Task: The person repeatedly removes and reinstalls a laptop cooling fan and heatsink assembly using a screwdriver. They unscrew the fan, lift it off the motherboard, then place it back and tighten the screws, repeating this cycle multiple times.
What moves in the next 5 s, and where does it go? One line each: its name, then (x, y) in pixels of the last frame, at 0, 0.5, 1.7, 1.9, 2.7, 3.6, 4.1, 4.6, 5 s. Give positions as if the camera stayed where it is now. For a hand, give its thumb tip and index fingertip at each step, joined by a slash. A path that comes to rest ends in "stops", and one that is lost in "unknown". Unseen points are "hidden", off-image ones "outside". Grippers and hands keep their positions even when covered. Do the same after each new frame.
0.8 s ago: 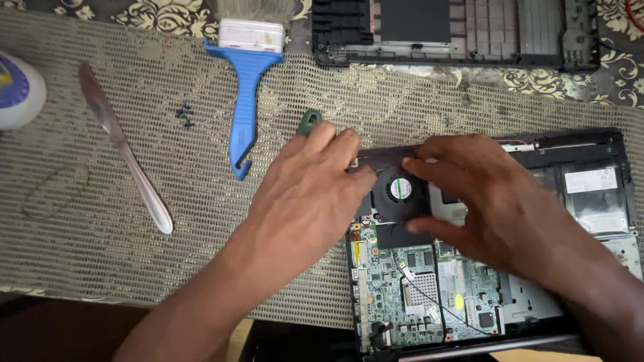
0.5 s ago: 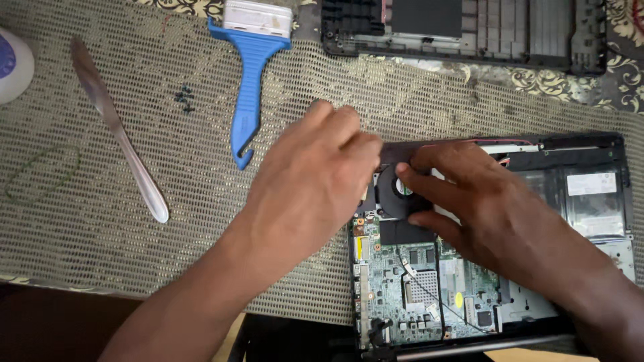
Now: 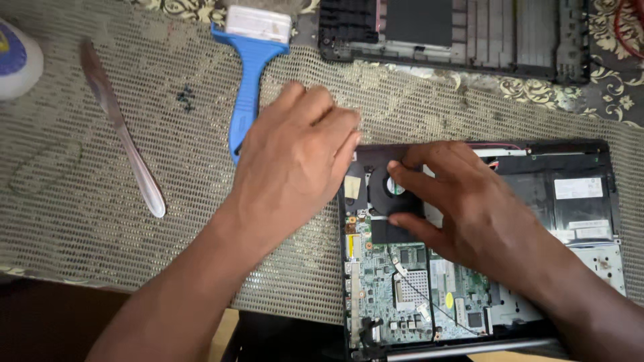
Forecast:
green and black screwdriver: hidden hidden (305, 146) (308, 151) (309, 201) (318, 205) (306, 193) (308, 193) (314, 191)
left hand: (358, 135)/(349, 125) (352, 159)/(348, 157) (322, 160)/(295, 133) (301, 179)/(295, 102) (328, 219)/(328, 189) (334, 223)/(340, 178) (321, 209)/(257, 120) (319, 208)/(255, 129) (321, 207)/(265, 130)
right hand: (391, 218)/(391, 173) (400, 220)/(393, 172) (407, 227)/(402, 167) (387, 251)/(372, 180) (384, 228)/(351, 199) (385, 224)/(349, 196) (430, 190)/(398, 153) (408, 195)/(389, 173) (397, 213)/(370, 184)

